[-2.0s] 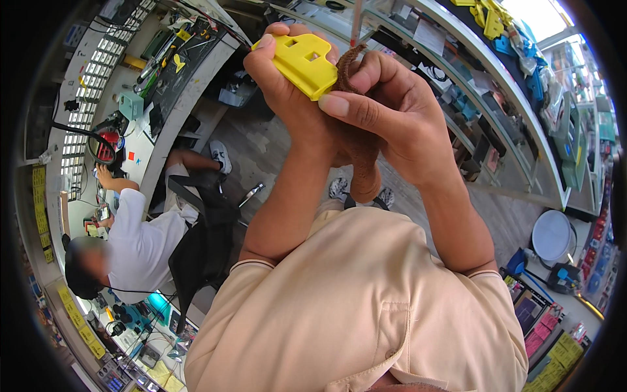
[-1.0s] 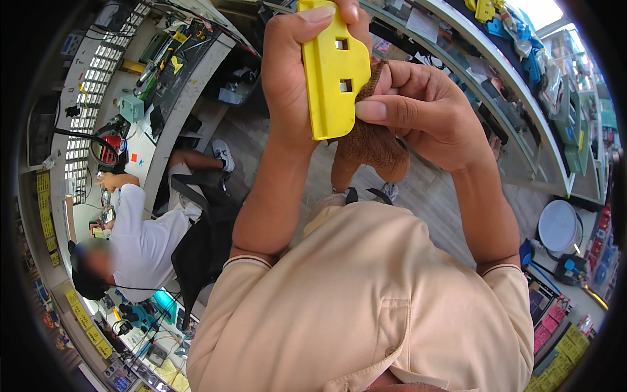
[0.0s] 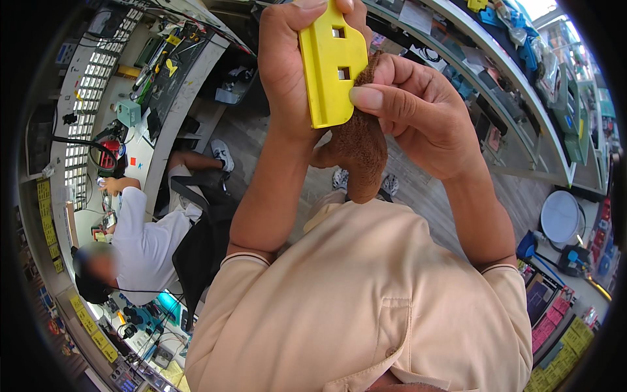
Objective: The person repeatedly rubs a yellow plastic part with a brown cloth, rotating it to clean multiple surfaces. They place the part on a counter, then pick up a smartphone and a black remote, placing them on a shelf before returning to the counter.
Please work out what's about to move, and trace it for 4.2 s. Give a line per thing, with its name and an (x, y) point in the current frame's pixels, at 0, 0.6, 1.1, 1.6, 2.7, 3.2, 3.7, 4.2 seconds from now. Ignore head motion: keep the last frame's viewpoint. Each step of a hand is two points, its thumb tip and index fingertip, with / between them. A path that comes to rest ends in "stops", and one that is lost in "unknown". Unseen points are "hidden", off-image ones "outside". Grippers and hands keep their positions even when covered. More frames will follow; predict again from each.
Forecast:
yellow plastic clamp: (331, 61) (327, 58) (315, 55) (352, 47) (372, 47) (371, 54) (372, 19) (522, 95)
brown cloth: (358, 139) (355, 138) (350, 135) (379, 131) (391, 140) (407, 116) (405, 145) (511, 158)
left hand: outside outside outside outside outside outside/(375, 1) outside/(385, 4) (532, 99)/(520, 75)
right hand: (366, 94)/(368, 96) (357, 100)/(364, 99) (360, 105)/(371, 98) (397, 96)/(397, 92) (403, 107)/(409, 100) (387, 45)/(385, 31) (415, 60)/(412, 55) (530, 123)/(524, 112)

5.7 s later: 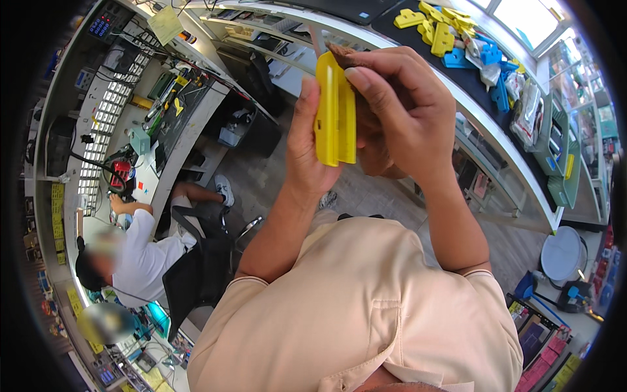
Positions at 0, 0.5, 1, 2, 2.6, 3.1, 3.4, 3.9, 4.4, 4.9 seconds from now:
yellow plastic clamp: (335, 110) (266, 77) (265, 71) (351, 55) (523, 200) (542, 217) (532, 196) (531, 141) (426, 119) (343, 157)
brown cloth: (370, 132) (260, 131) (254, 117) (405, 165) (548, 206) (563, 205) (545, 196) (517, 182) (415, 154) (340, 194)
left hand: (291, 83)/(344, 75) (239, 59)/(271, 52) (243, 55)/(272, 53) (346, 47)/(355, 82) (530, 175)/(522, 186) (548, 205)/(529, 208) (539, 189)/(520, 190) (535, 133)/(521, 134) (446, 70)/(421, 91) (320, 119)/(323, 131)
right hand: (363, 80)/(361, 63) (271, 99)/(264, 91) (261, 85)/(260, 77) (454, 156)/(439, 136) (548, 204)/(545, 186) (561, 204)/(553, 203) (542, 188)/(531, 194) (539, 149)/(533, 149) (440, 116)/(439, 122) (354, 143)/(346, 149)

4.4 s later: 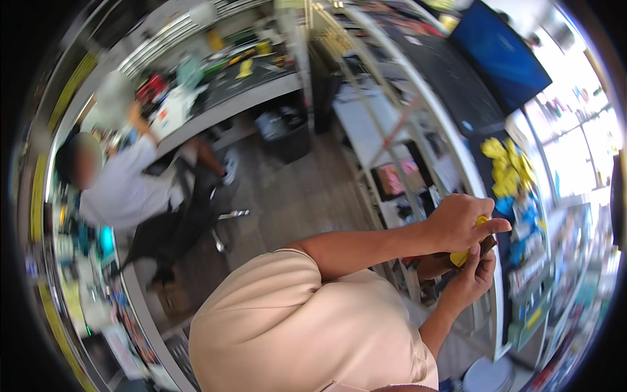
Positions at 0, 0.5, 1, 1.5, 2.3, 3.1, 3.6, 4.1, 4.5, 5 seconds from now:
yellow plastic clamp: (466, 246) (393, 239) (384, 279) (326, 212) (256, 138) (253, 102) (250, 102) (233, 81) (227, 61) (240, 59)
brown cloth: (441, 264) (366, 261) (367, 309) (324, 243) (265, 147) (264, 106) (260, 109) (252, 86) (248, 84) (265, 86)
left hand: (506, 228)/(476, 224) (403, 205)/(391, 209) (386, 248)/(381, 245) (320, 193)/(314, 206) (248, 138)/(256, 142) (247, 100)/(251, 109) (247, 98)/(249, 112) (225, 75)/(232, 89) (222, 58)/(230, 72) (236, 55)/(238, 67)
right hand: (476, 248)/(471, 250) (407, 233)/(397, 232) (397, 270)/(391, 274) (338, 206)/(329, 199) (260, 126)/(255, 131) (254, 88)/(249, 96) (255, 87)/(255, 93) (234, 67)/(241, 72) (238, 68)/(241, 70) (248, 57)/(244, 59)

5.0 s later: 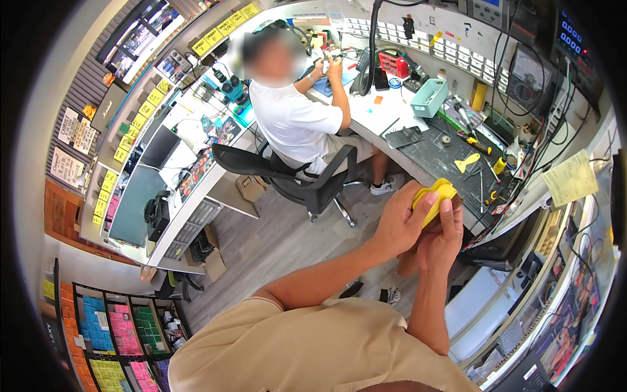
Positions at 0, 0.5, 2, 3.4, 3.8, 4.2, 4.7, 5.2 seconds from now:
yellow plastic clamp: (435, 200) (452, 198) (439, 199) outside outside outside outside outside
brown cloth: (415, 250) (424, 255) (435, 246) outside outside outside outside outside
left hand: (434, 195)/(428, 199) (447, 193)/(446, 195) (429, 190)/(432, 192) outside outside outside outside outside
right hand: (447, 203)/(446, 194) (454, 215)/(453, 203) (425, 237)/(425, 228) outside outside outside outside outside

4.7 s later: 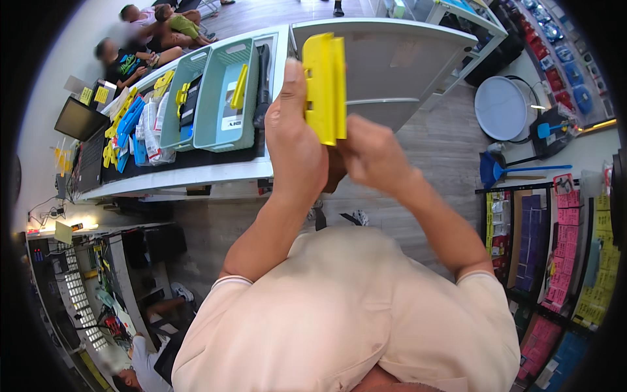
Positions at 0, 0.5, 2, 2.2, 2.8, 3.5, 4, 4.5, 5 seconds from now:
yellow plastic clamp: (325, 88) (289, 109) (174, 136) (193, 114) (189, 86) (204, 101) hidden hidden hidden
brown cloth: (335, 169) (379, 167) (229, 200) (252, 200) (284, 196) (301, 166) (440, 204) (527, 247) (543, 265)
left hand: (284, 69)/(319, 57) (248, 104)/(277, 78) (138, 144)/(176, 116) (167, 131)/(197, 115) (191, 80)/(184, 80) (304, 154)/(301, 124) (462, 169)/(441, 175) (552, 223)/(553, 216) (546, 234)/(554, 232)
right hand: (342, 132)/(337, 125) (359, 127)/(341, 118) (206, 159)/(211, 154) (223, 129)/(232, 134) (273, 142)/(276, 156) (307, 117)/(309, 127) (460, 192)/(450, 194) (533, 246)/(523, 248) (543, 266)/(539, 268)

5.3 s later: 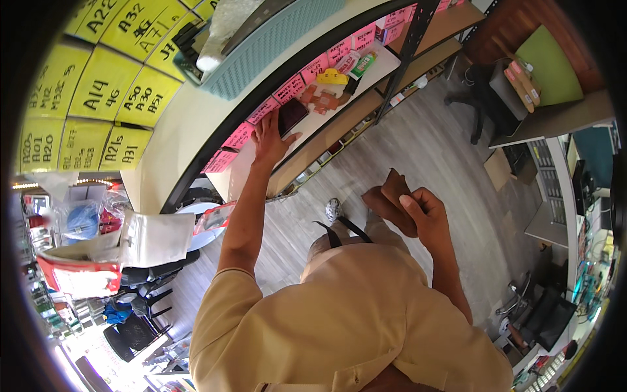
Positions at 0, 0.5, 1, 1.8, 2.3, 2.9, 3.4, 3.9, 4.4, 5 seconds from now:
brown cloth: (392, 201) (408, 179) (435, 170) (384, 179) (366, 193) (362, 190) (366, 187) (368, 183) (365, 180) (365, 177)
black smartphone: (291, 116) (286, 119) (289, 120) (287, 123) (286, 124) stops
left hand: (300, 136)/(274, 109) (290, 141)/(262, 121) (291, 134)/(268, 115) (294, 141)/(265, 116) (291, 144)/(265, 120) (292, 145)/(266, 120) (290, 145)/(265, 121) (290, 146)/(265, 124) (287, 143)/(261, 123) (258, 130)/(254, 122)
right hand: (403, 196)/(407, 207) (424, 167)/(426, 180) (442, 162)/(441, 169) (399, 170)/(404, 185) (378, 189)/(382, 202) (374, 187)/(377, 200) (377, 184)/(380, 197) (379, 181)/(381, 193) (373, 178)/(377, 190) (372, 173)/(375, 187)

